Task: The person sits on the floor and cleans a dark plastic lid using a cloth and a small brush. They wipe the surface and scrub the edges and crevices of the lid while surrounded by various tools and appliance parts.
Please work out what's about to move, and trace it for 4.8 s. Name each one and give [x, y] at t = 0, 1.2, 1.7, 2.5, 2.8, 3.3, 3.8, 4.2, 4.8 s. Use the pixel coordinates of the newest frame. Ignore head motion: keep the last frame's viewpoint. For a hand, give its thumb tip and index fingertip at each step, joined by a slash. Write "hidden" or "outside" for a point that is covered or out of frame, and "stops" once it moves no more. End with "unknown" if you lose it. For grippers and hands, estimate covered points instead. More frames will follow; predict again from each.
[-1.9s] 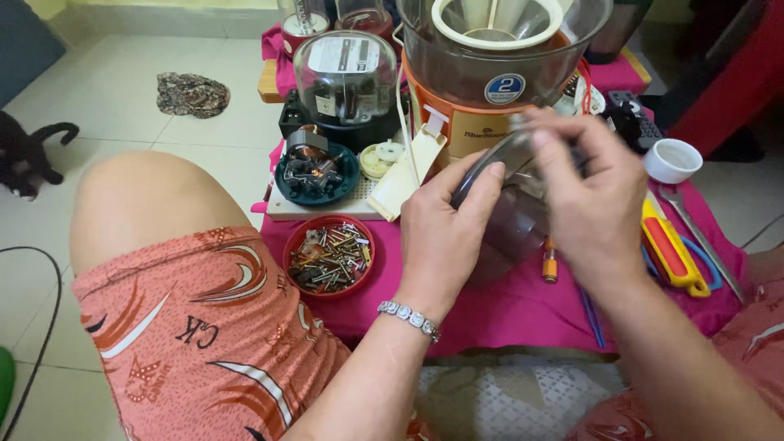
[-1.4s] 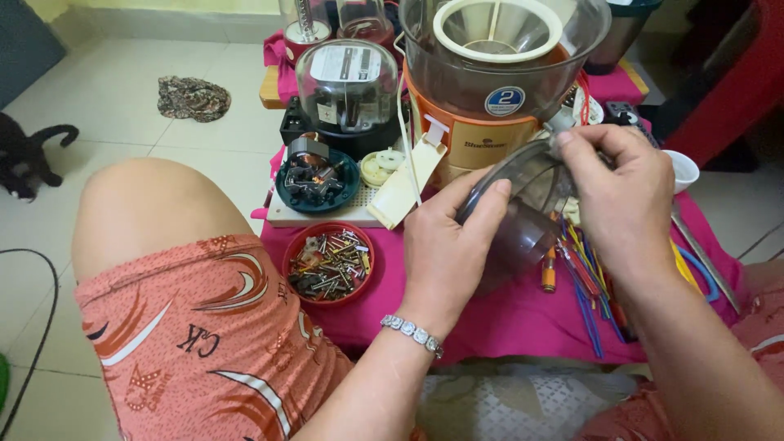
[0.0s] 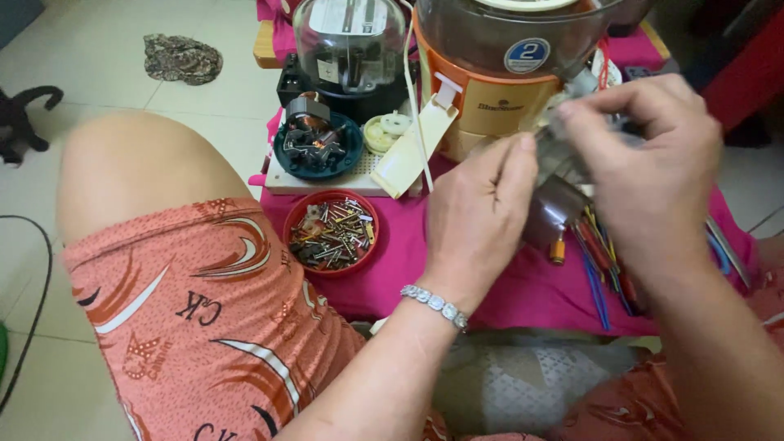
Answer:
dark translucent plastic lid: [551, 190] [558, 175] [556, 175] [559, 174] [523, 200] [569, 176] [525, 179] [552, 158] [570, 165]
small gray cloth: [564, 126] [614, 143] [585, 109] [610, 132] [560, 170] [634, 130] [586, 163] [598, 108] [637, 129]
left hand: [525, 149]/[533, 145] [529, 155]/[541, 141] [529, 150]/[540, 145] [520, 149]/[534, 155] [493, 133]/[520, 161] [590, 206]/[566, 141] [544, 200]/[534, 139] [546, 193]/[532, 137] [553, 208]/[549, 150]
right hand: [571, 115]/[584, 111] [622, 114]/[612, 129] [598, 106]/[605, 107] [622, 108]/[617, 116] [519, 149]/[529, 152] [604, 112]/[611, 111] [540, 151]/[551, 141] [613, 82]/[605, 94] [654, 100]/[610, 117]

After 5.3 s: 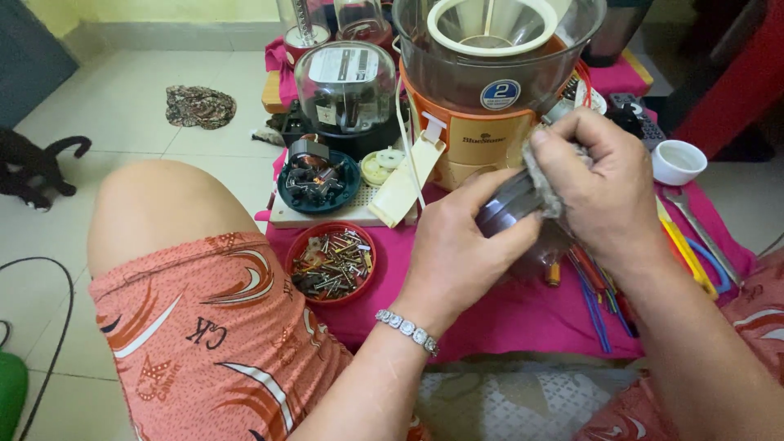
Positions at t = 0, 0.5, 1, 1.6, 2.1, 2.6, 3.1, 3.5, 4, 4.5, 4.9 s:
dark translucent plastic lid: [517, 211] [529, 206] [525, 206] [532, 205] [530, 203] [530, 202] [528, 205] [527, 204] [531, 206] [512, 212] [536, 202]
small gray cloth: [545, 178] [579, 157] [548, 158] [586, 140] [624, 124] [602, 134] [590, 141] [589, 133] [599, 140] [545, 165] [595, 163]
left hand: [528, 227]/[521, 181] [518, 213]/[509, 174] [521, 209]/[511, 176] [521, 209]/[509, 174] [518, 211]/[507, 174] [519, 211]/[507, 174] [516, 211]/[505, 176] [517, 209]/[507, 176] [519, 214]/[511, 175] [514, 215]/[508, 177] [523, 216]/[512, 177]
right hand: [544, 145]/[547, 160] [588, 133]/[582, 141] [555, 134]/[554, 123] [598, 149]/[588, 123] [631, 134]/[664, 114] [585, 148]/[615, 140] [609, 133]/[588, 135] [589, 152]/[590, 106] [596, 157]/[590, 136] [531, 176]/[532, 157] [603, 146]/[588, 140]

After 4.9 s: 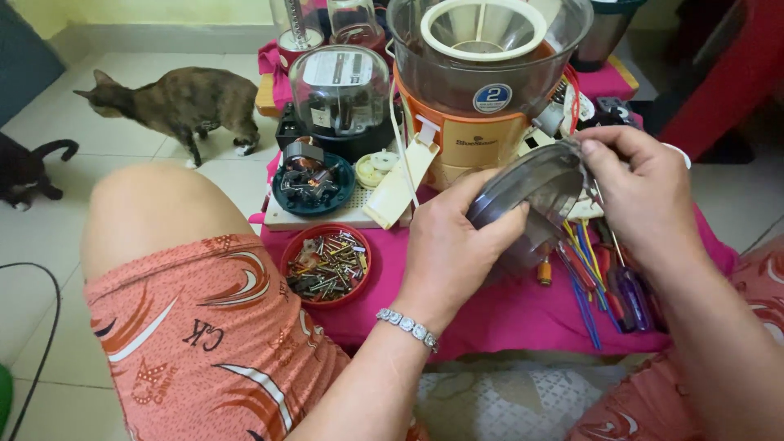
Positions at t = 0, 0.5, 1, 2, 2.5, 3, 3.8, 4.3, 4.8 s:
dark translucent plastic lid: [530, 202] [492, 214] [517, 206] [519, 211] [518, 221] [528, 215] [517, 217] [508, 221] [510, 249]
small gray cloth: [586, 165] [579, 175] [573, 183] [580, 189] [543, 167] [592, 191] [581, 200] [601, 152] [575, 164]
left hand: [517, 216]/[507, 179] [511, 211]/[500, 191] [505, 209]/[492, 176] [506, 206]/[488, 182] [523, 216]/[508, 181] [528, 224]/[510, 191] [499, 208]/[487, 187] [486, 194]/[474, 192] [480, 194]/[467, 170]
right hand: [593, 149]/[579, 143] [505, 188]/[491, 169] [577, 158]/[557, 146] [591, 159]/[572, 153] [545, 139]/[521, 139] [585, 153]/[568, 151] [584, 160]/[562, 159] [604, 159]/[609, 128] [594, 151]/[584, 142]

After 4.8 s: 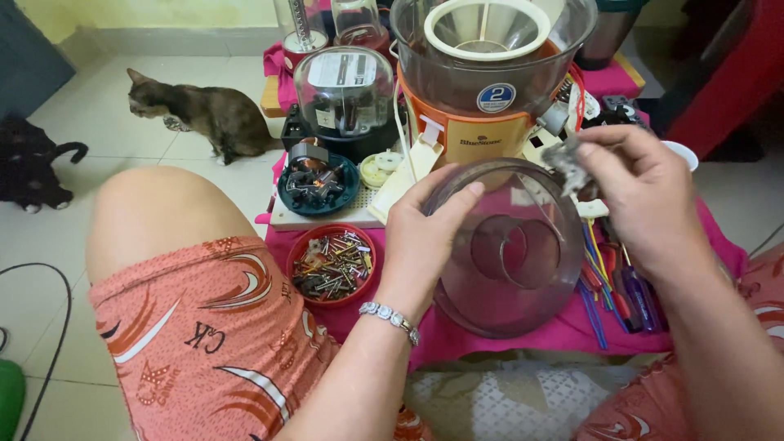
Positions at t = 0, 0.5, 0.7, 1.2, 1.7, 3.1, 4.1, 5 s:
dark translucent plastic lid: [503, 247] [498, 223] [497, 210] [505, 207] [510, 206] [498, 207] [499, 219] [500, 219]
small gray cloth: [568, 163] [553, 174] [549, 170] [576, 166] [570, 158] [582, 176] [544, 179] [538, 179]
left hand: [473, 194]/[461, 170] [494, 196]/[476, 165] [498, 197]/[476, 160] [504, 201]/[479, 161] [508, 199]/[485, 158] [481, 173]/[470, 136] [499, 183]/[497, 171] [495, 178]/[493, 166]
right hand: [587, 150]/[577, 141] [569, 162]/[562, 148] [567, 162]/[566, 150] [562, 166]/[575, 153] [574, 162]/[584, 140] [591, 189]/[579, 134] [568, 177]/[563, 144] [567, 189]/[550, 184]

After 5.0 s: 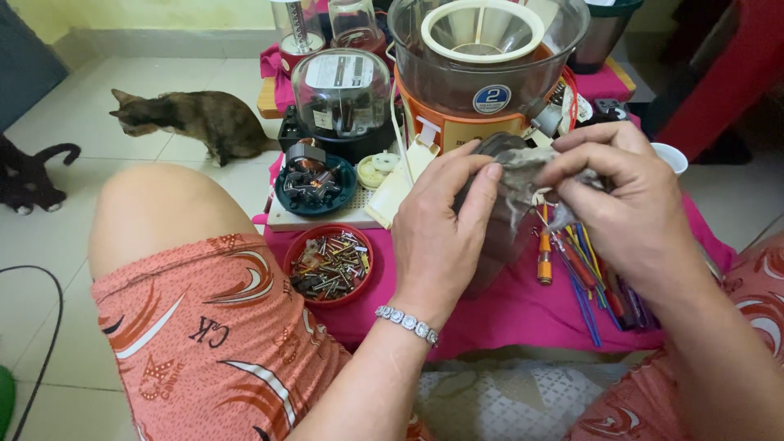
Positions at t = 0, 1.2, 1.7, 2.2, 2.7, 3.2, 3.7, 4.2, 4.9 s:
dark translucent plastic lid: [497, 218] [498, 208] [503, 216] [505, 213] [510, 210] [515, 208] [516, 204] [506, 216] [513, 216]
small gray cloth: [533, 179] [539, 165] [541, 161] [541, 164] [546, 163] [552, 172] [557, 166] [517, 185] [555, 176]
small orange screwdriver: [544, 252] [544, 252] [542, 228] [586, 240] [648, 160] [619, 178] [626, 182] [582, 225] [608, 181]
left hand: [491, 177]/[490, 166] [511, 198]/[507, 159] [512, 196]/[508, 158] [512, 200]/[505, 163] [518, 200]/[511, 161] [526, 204]/[529, 163] [519, 206]/[509, 121] [493, 204]/[469, 107] [487, 216]/[480, 116]
right hand: [562, 189]/[545, 183] [603, 200]/[592, 200] [532, 246]/[558, 225] [594, 239]/[561, 220] [655, 189]/[644, 162] [630, 203]/[615, 174] [612, 203]/[600, 174] [558, 245]/[542, 211] [611, 197]/[601, 187]

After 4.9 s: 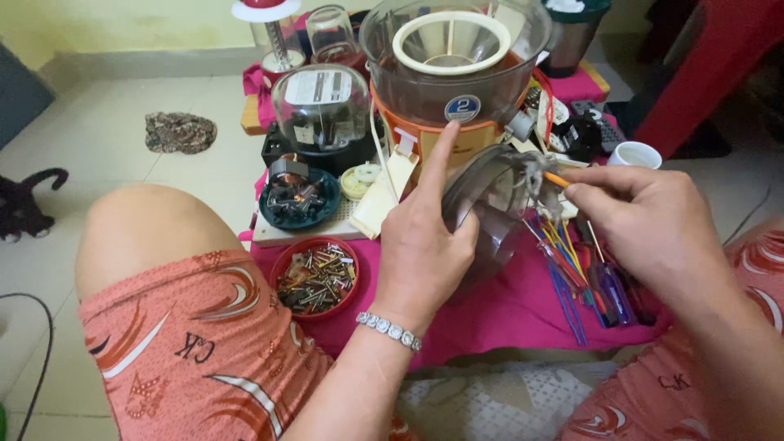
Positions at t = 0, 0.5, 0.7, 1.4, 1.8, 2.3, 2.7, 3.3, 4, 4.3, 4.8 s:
dark translucent plastic lid: [488, 218] [484, 216] [497, 196] [484, 199] [488, 200] [494, 201] [482, 197] [492, 202] [485, 201] [485, 204] [477, 204]
small gray cloth: [530, 178] [487, 188] [521, 163] [482, 188] [497, 185] [538, 182] [495, 173] [542, 182] [516, 180] [497, 195] [529, 180]
small orange screwdriver: [561, 183] [524, 238] [546, 185] [511, 253] [516, 237] [555, 189] [513, 239] [554, 196] [529, 206] [532, 234] [554, 189]
left hand: [464, 219]/[450, 124] [470, 213]/[444, 114] [475, 226]/[463, 163] [452, 218]/[459, 151] [473, 212]/[475, 154] [473, 218]/[480, 166] [456, 214]/[458, 161] [465, 219]/[472, 170] [456, 220]/[468, 170] [459, 220]/[469, 172] [445, 221]/[460, 170]
right hand: [584, 196]/[575, 187] [525, 248]/[512, 219] [564, 200]/[558, 175] [513, 265]/[503, 231] [531, 242]/[527, 215] [582, 199]/[581, 186] [514, 234]/[511, 210] [579, 207]/[574, 191] [553, 225]/[545, 202] [536, 244]/[526, 215] [576, 205]/[561, 187]

